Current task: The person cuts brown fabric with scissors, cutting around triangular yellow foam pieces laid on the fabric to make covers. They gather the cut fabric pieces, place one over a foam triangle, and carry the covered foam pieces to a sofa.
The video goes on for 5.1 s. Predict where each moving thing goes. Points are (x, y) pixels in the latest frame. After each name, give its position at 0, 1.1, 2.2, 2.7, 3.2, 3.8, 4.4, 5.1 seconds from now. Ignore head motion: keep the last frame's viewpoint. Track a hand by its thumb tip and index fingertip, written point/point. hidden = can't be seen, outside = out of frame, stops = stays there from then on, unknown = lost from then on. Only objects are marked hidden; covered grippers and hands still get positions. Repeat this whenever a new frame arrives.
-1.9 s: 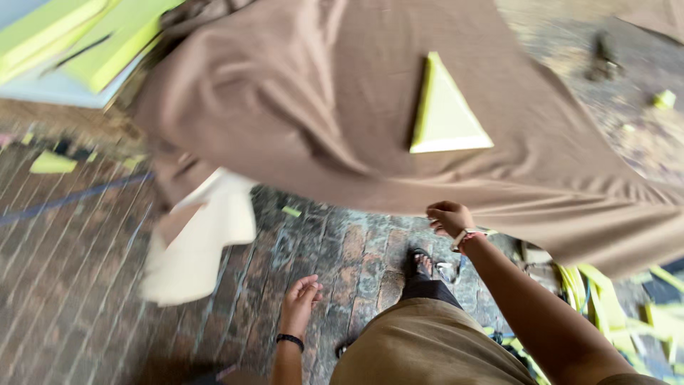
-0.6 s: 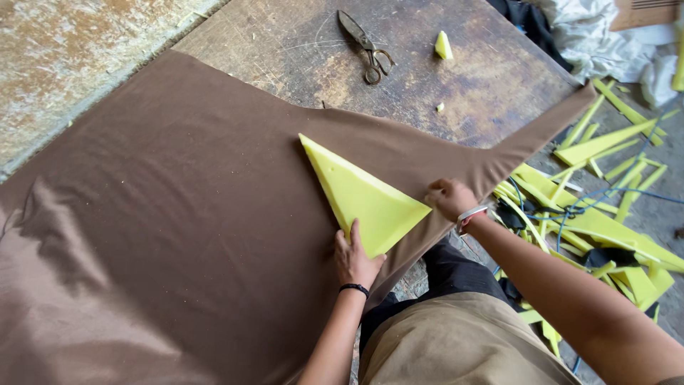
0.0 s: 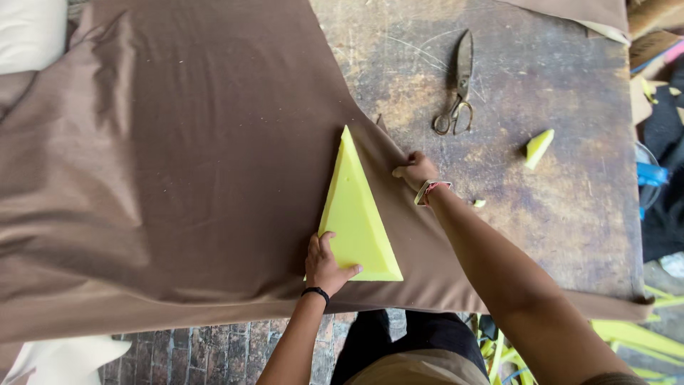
large yellow foam triangle: (357, 222) (398, 237) (414, 248) (403, 235) (398, 230) (377, 247) stops
large metal scissors: (460, 88) (460, 88) (460, 88) (460, 88) (466, 91) (562, 242) (451, 200) (468, 224)
narrow brown fabric strip: (604, 306) (604, 306) (604, 306) (604, 306) (604, 306) (604, 306) (533, 290) (531, 289)
large brown fabric sheet: (192, 171) (202, 186) (221, 188) (229, 212) (229, 212) (229, 212) (319, 271) (325, 244)
left hand: (357, 266)/(331, 234) (387, 285)/(376, 245) (397, 296)/(388, 250) (418, 282)/(402, 240) (421, 281)/(402, 235) (435, 294)/(413, 271) (500, 273)/(487, 276) (507, 273)/(498, 275)
right hand: (392, 171)/(401, 156) (435, 262)/(439, 251) (472, 289)/(456, 273) (453, 149)/(455, 133) (467, 103)/(480, 86) (606, 251)/(602, 221) (483, 175)/(458, 162) (503, 199)/(487, 182)

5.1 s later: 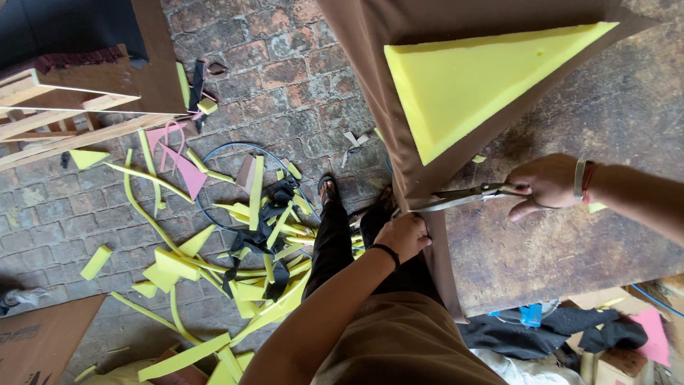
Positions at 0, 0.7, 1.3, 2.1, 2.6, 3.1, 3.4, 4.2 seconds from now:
large metal scissors: (479, 194) (473, 219) (428, 223) (396, 163) (380, 134) (364, 99) (355, 106) (339, 113)
narrow brown fabric strip: (440, 262) (440, 271) (433, 272) (422, 265) (406, 244) (385, 231) (372, 192) (372, 192)
large brown fabric sheet: (438, 21) (446, 26) (455, 17) outside stops
left hand: (429, 241)/(421, 235) (430, 234)/(421, 237) (417, 243)/(401, 246) (398, 249)/(384, 252) (390, 256)/(377, 254) (360, 257)/(349, 255) (279, 186)/(280, 183) (309, 50)/(316, 50)
right hand: (513, 220)/(523, 201) (491, 252)/(494, 241) (428, 259)/(441, 265) (379, 205)/(395, 206) (365, 157)/(382, 176) (352, 126)/(360, 143) (327, 127)/(334, 147) (306, 126)/(316, 145)

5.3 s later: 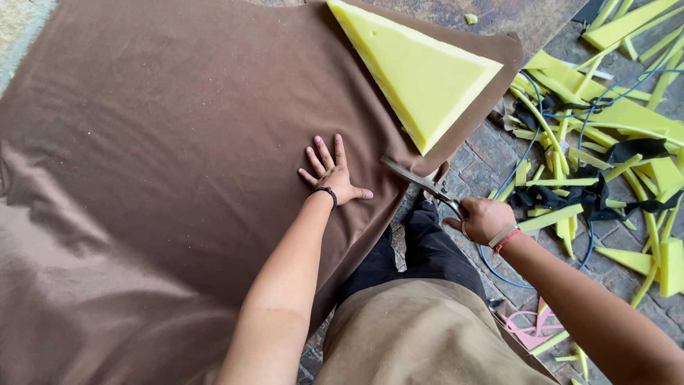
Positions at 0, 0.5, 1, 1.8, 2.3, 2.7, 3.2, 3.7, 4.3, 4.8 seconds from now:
large metal scissors: (433, 189) (419, 185) (393, 154) (356, 104) (324, 58) (311, 32) (301, 9) (302, 4) outside outside
left hand: (371, 198)/(334, 135) (373, 198)/(336, 134) (373, 196)/(335, 132) (364, 166)/(322, 98) (358, 151)/(319, 86) (356, 142)/(317, 83) (357, 133)/(318, 76) (357, 125)/(314, 69) (358, 128)/(314, 69) (367, 133)/(323, 68)
right hand: (443, 225)/(468, 220) (412, 220)/(435, 224) (389, 189)/(408, 194) (359, 143)/(382, 153) (331, 105)/(346, 120) (315, 79)/(334, 95) (303, 55)/(322, 74) (301, 52)/(321, 74) (305, 33)/(325, 49) outside

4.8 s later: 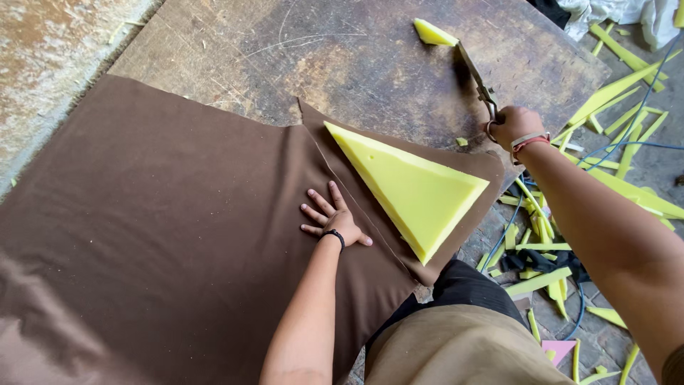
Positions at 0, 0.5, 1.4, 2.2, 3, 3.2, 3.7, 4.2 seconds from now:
large yellow foam triangle: (413, 190) (398, 181) (531, 176) (445, 184) (475, 217) hidden hidden hidden
triangular brown fabric piece: (411, 192) (405, 181) (397, 145) (360, 168) (431, 172) (438, 179) (436, 187) (434, 187)
left hand: (371, 241)/(327, 181) (398, 228)/(385, 214) (354, 148)/(352, 146) (398, 189)/(395, 182) (453, 249)/(460, 241) (456, 254)/(463, 247) (432, 279)/(437, 269) (432, 274)/(441, 263)
right hand: (478, 124)/(496, 123) (450, 184)/(458, 160) (592, 180)/(573, 169) (410, 136)/(371, 161) (489, 141)/(489, 134) (498, 152)/(501, 145) (505, 152)/(506, 147) (504, 152)/(508, 148)

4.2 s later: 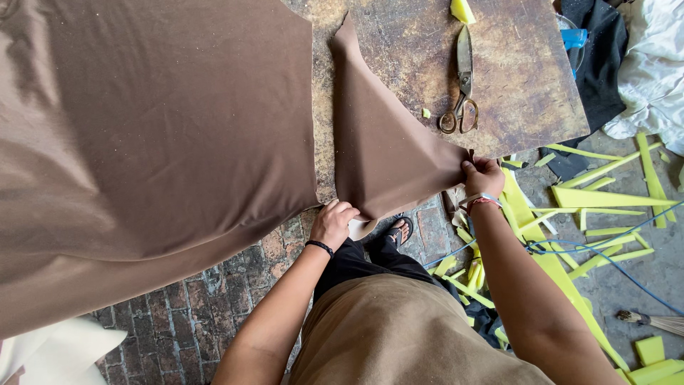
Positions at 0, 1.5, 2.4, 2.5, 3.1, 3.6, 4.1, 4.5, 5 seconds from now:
triangular brown fabric piece: (387, 144) (388, 148) (391, 157) (390, 158) (383, 162) (384, 162) (386, 164) (389, 173) (318, 197)
left hand: (343, 218)/(355, 214) (378, 118)/(382, 88) (364, 68)/(361, 64) (365, 69)/(361, 68) (361, 71)/(370, 63) (357, 90)/(372, 89) (349, 86)/(369, 81) (319, 117)/(334, 107) (262, 265)/(248, 259)
right hand: (464, 156)/(470, 155) (399, 193)/(413, 163) (383, 203)/(417, 172) (380, 202)/(416, 171) (381, 203)/(417, 172) (380, 200)/(418, 171) (396, 200)/(406, 204) (407, 197)/(420, 193) (335, 168)/(336, 161)

